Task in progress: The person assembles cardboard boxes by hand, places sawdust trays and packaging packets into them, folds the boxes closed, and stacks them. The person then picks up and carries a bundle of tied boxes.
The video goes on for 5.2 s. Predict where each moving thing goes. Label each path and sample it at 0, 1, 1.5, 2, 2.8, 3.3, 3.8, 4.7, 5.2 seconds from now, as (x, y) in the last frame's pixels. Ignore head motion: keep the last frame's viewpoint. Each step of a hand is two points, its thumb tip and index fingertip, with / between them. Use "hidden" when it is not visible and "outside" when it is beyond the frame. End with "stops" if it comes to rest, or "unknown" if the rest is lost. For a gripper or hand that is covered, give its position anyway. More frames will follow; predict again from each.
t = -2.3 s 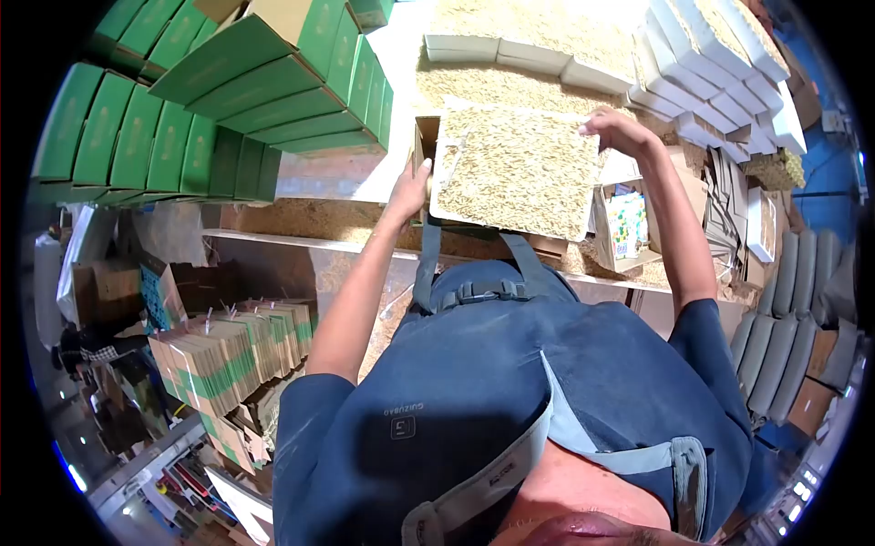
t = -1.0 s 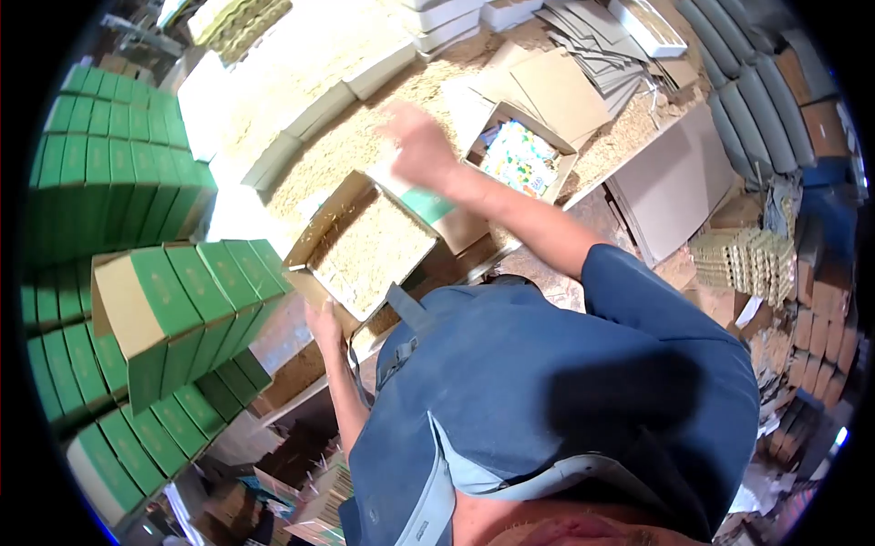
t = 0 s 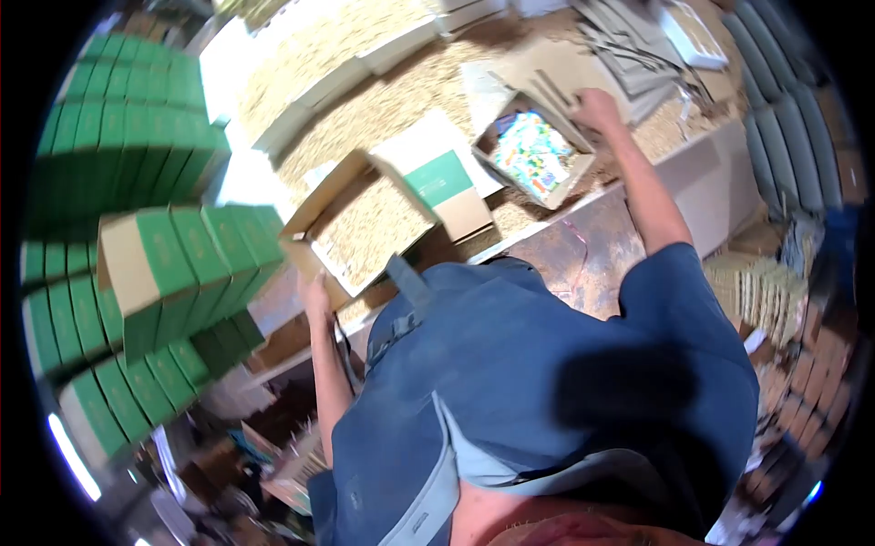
green cardboard box: (360, 228) (352, 239) (346, 236) (345, 237) (331, 242) (347, 235) (360, 228) (345, 237) (160, 205)
cardboard liner sheet: (561, 76) (340, 248) (316, 259) (329, 244) (314, 245) (331, 250) (352, 240) (345, 246) hidden
small white and green packet: (321, 176) (321, 176) (321, 176) (321, 176) (320, 172) (322, 251) (342, 246) hidden hidden
left hand: (320, 272)/(309, 259) (310, 267)/(307, 257) (320, 274)/(303, 254) (325, 273)/(303, 258) (317, 272)/(299, 257) (319, 272)/(303, 255) (303, 265)/(320, 249) (334, 269)/(310, 250) (140, 362)/(130, 360)
right hand: (574, 111)/(577, 99) (328, 197)/(326, 200) (328, 230)/(322, 225) (285, 201)/(292, 198) (321, 169)/(314, 164) (333, 245)/(302, 239) (390, 170)/(398, 160) (388, 205)/(400, 187) (216, 128)/(218, 132)

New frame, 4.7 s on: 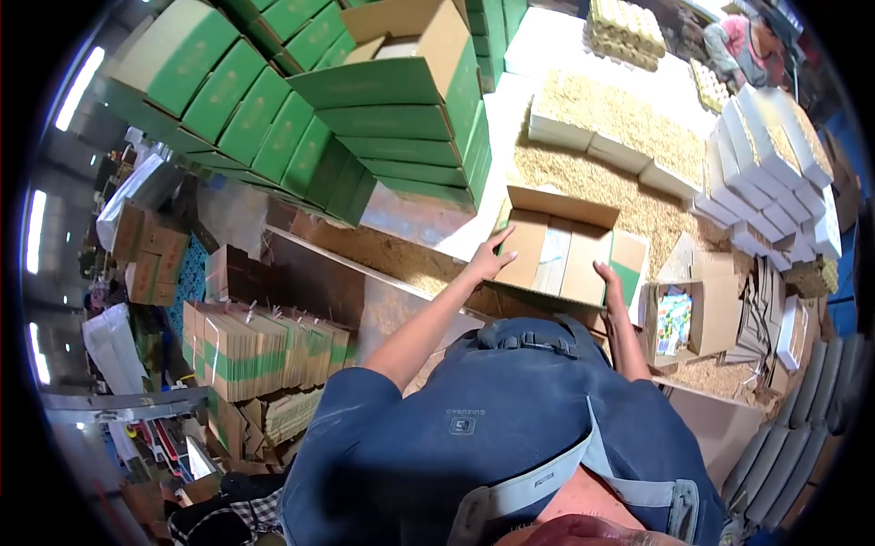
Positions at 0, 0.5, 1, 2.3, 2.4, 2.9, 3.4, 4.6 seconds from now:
green cardboard box: (556, 250) (596, 91) (532, 20) (369, 43) (368, 33) stops
green cardboard box: (623, 270) (623, 270) (623, 270) (623, 270) (623, 270) (623, 270) (571, 259) (599, 260)
left hand: (516, 257)/(514, 225) (319, 95)/(296, 81) (325, 95)/(325, 96) (320, 105)/(330, 94) (320, 104)/(328, 91) (316, 115)/(315, 96) (501, 265)/(495, 252) (511, 228)/(512, 233)
right hand: (596, 264)/(598, 260) (667, 132)/(642, 121) (611, 38)/(588, 32) (423, 31)/(433, 44) (443, 31)/(461, 57) (604, 198)/(601, 209) (617, 287)/(634, 278) (683, 247)/(679, 247)

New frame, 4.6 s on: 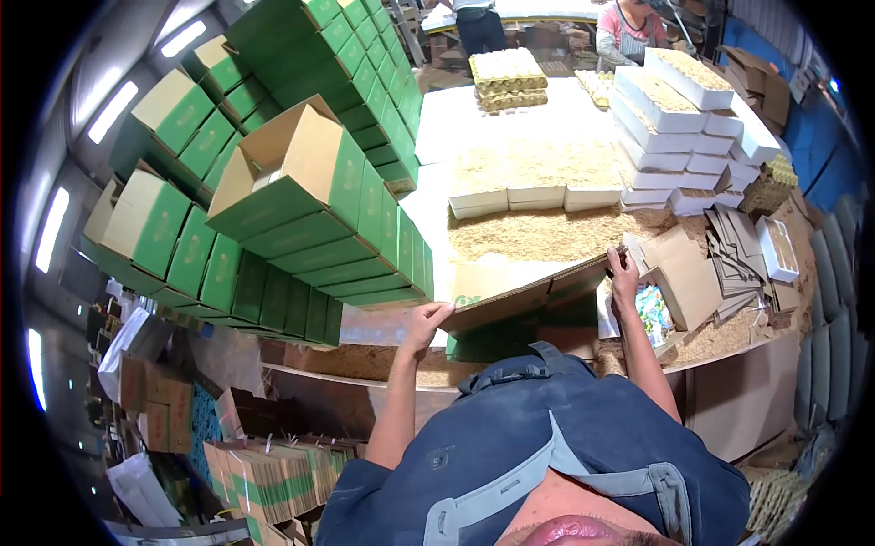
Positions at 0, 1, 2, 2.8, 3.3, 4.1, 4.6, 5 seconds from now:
green cardboard box: (530, 300) (524, 293) (519, 298) (520, 304) (523, 322) (523, 306) stops
white tray of sawdust: (591, 175) (591, 175) (591, 175) (591, 175) (591, 175) (591, 175) (590, 180) (602, 191)
left hand: (449, 305)/(455, 309) (463, 294)/(455, 252) (495, 314)/(466, 276) (489, 307)/(480, 285) (456, 304)/(462, 304) (483, 309)/(481, 302) stops
right hand: (611, 249)/(610, 251) (573, 264)/(565, 237) (549, 250)/(547, 234) (550, 351)/(566, 303) (564, 352)/(571, 305) (562, 229)/(561, 236) (589, 181)/(592, 189) (613, 203)/(609, 210)

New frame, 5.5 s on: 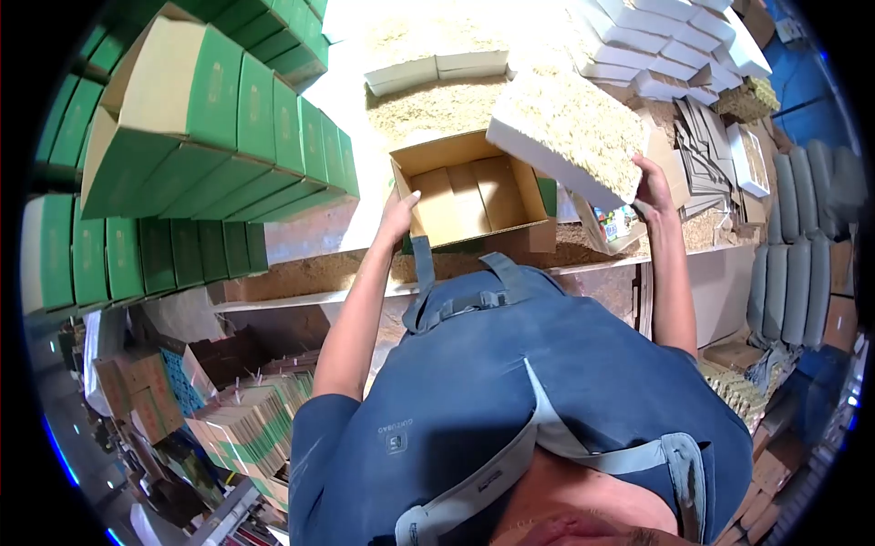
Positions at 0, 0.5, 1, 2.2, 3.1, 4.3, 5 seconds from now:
green cardboard box: (472, 194) (415, 174) (467, 227) (481, 212) (474, 173) (466, 179) (484, 180)
white tray of sawdust: (569, 136) (491, 169) (479, 170) (473, 157) (469, 168) (472, 178) (472, 178)
cardboard liner sheet: (663, 161) (663, 161) (663, 161) (663, 161) (663, 161) (650, 166) (593, 129)
left hand: (413, 191)/(411, 184) (404, 170)/(418, 174) (411, 172)/(422, 170) (402, 171)/(418, 175) (470, 212)/(464, 165) (456, 211)/(478, 171) (462, 205)/(469, 192)
right hand: (630, 153)/(616, 147) (557, 165)/(554, 168) (535, 159)/(525, 159) (516, 132)/(523, 139) (512, 146)/(516, 135) (654, 200)/(659, 209) (638, 162)/(639, 165)

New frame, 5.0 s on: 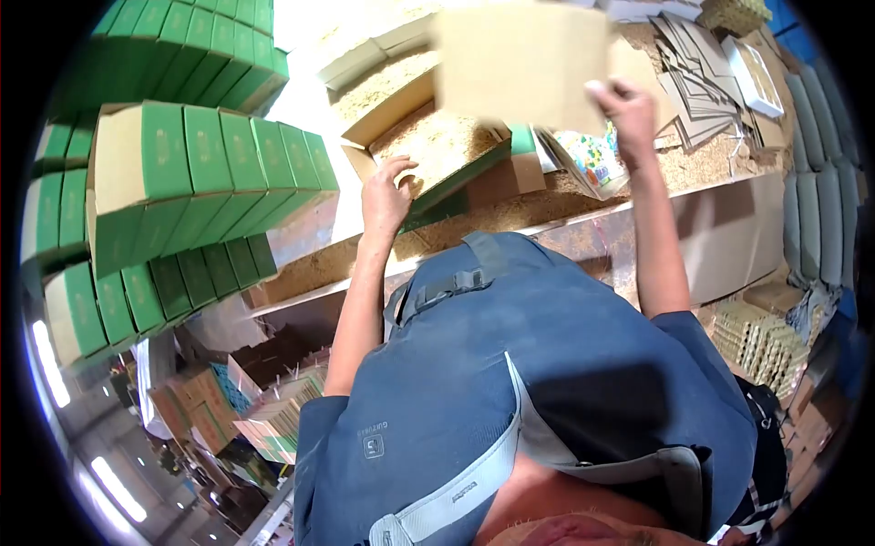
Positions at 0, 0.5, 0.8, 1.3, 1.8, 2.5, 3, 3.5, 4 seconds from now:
cardboard liner sheet: (524, 66) (418, 151) (423, 142) (442, 139) (445, 140) (447, 140) (445, 140) hidden hidden
left hand: (410, 180)/(414, 165) (393, 192)/(384, 164) (433, 177)/(439, 142) (426, 181)/(443, 143) stops
right hand: (589, 89)/(592, 92) (475, 125)/(480, 121) (472, 133)/(469, 117) (604, 162)/(612, 144) (615, 152)/(620, 141) (596, 153)/(604, 143) (576, 156)/(595, 125) (586, 114)/(580, 97) (597, 136)/(590, 124)

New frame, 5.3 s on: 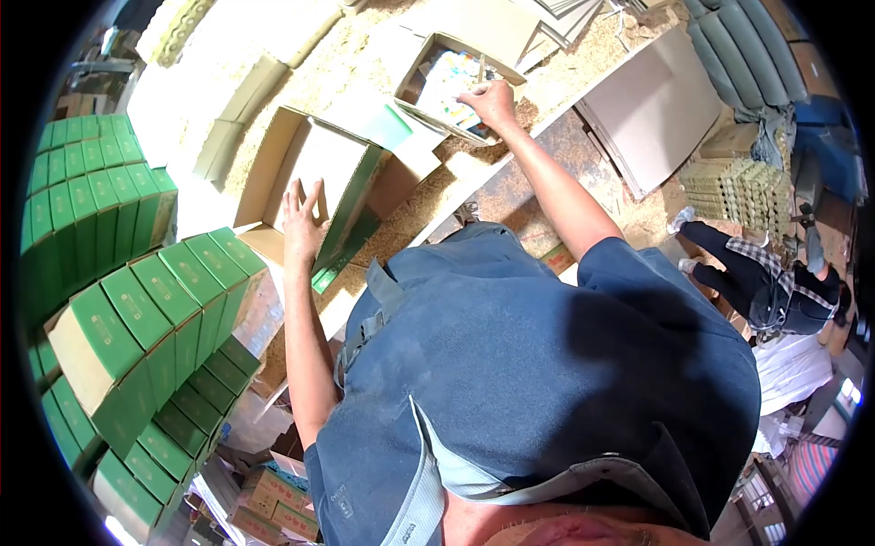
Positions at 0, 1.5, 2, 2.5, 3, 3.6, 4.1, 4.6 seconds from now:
green cardboard box: (309, 184) (300, 189) (302, 191) (307, 187) (297, 197) (68, 190) (82, 403) (82, 410)
cardboard liner sheet: (320, 173) (309, 185) (307, 197) hidden hidden hidden hidden hidden
small white and green packet: (472, 93) (338, 119) (300, 231) hidden hidden hidden hidden hidden
left hand: (325, 222)/(319, 181) (323, 218)/(309, 187) (273, 261)/(272, 249) (321, 231)/(290, 210) (304, 249)/(282, 234) (128, 459)/(121, 447) (128, 439)/(130, 423) (133, 426)/(136, 410)
right hand: (456, 100)/(468, 105) (340, 113)/(347, 117) (335, 108)/(325, 101) (341, 167)/(345, 146) (327, 161)/(331, 132) (84, 120)/(88, 119) (55, 365)/(60, 317) (63, 365)/(87, 337)

